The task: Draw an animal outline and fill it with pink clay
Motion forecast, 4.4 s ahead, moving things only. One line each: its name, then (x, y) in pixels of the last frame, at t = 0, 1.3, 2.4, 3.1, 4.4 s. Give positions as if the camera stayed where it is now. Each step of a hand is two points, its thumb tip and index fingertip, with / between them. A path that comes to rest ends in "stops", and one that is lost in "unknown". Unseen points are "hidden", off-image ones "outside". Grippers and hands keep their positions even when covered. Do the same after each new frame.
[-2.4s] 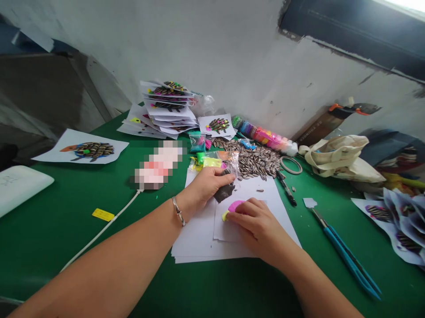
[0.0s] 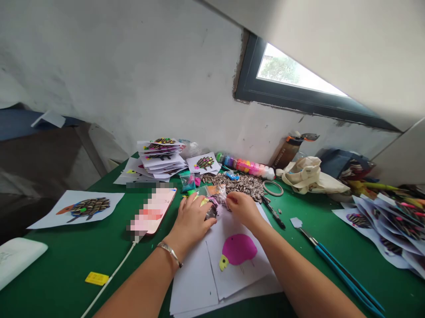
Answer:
bag of black clay: (212, 211) hidden (206, 220) (206, 220) hidden
bag of teal clay: (187, 183) (187, 183) (184, 182) (186, 181) (225, 206)
left hand: (213, 218)/(213, 206) (208, 206)/(211, 203) unknown
right hand: (229, 199)/(227, 206) (206, 180)/(202, 182) (187, 173)/(188, 168) (194, 177)/(195, 178) (232, 213)/(231, 216)

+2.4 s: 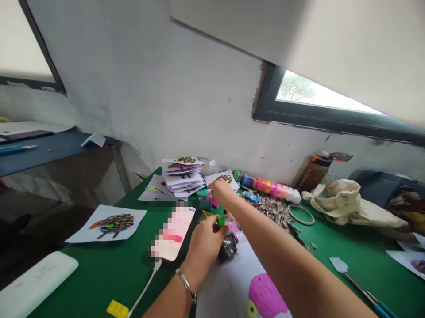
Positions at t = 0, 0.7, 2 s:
bag of teal clay: (205, 200) (207, 200) (253, 235)
bag of bright green clay: hidden (224, 223) (235, 226)
right hand: (208, 191)/(208, 185) (215, 195)/(216, 196) (263, 245)/(261, 247)

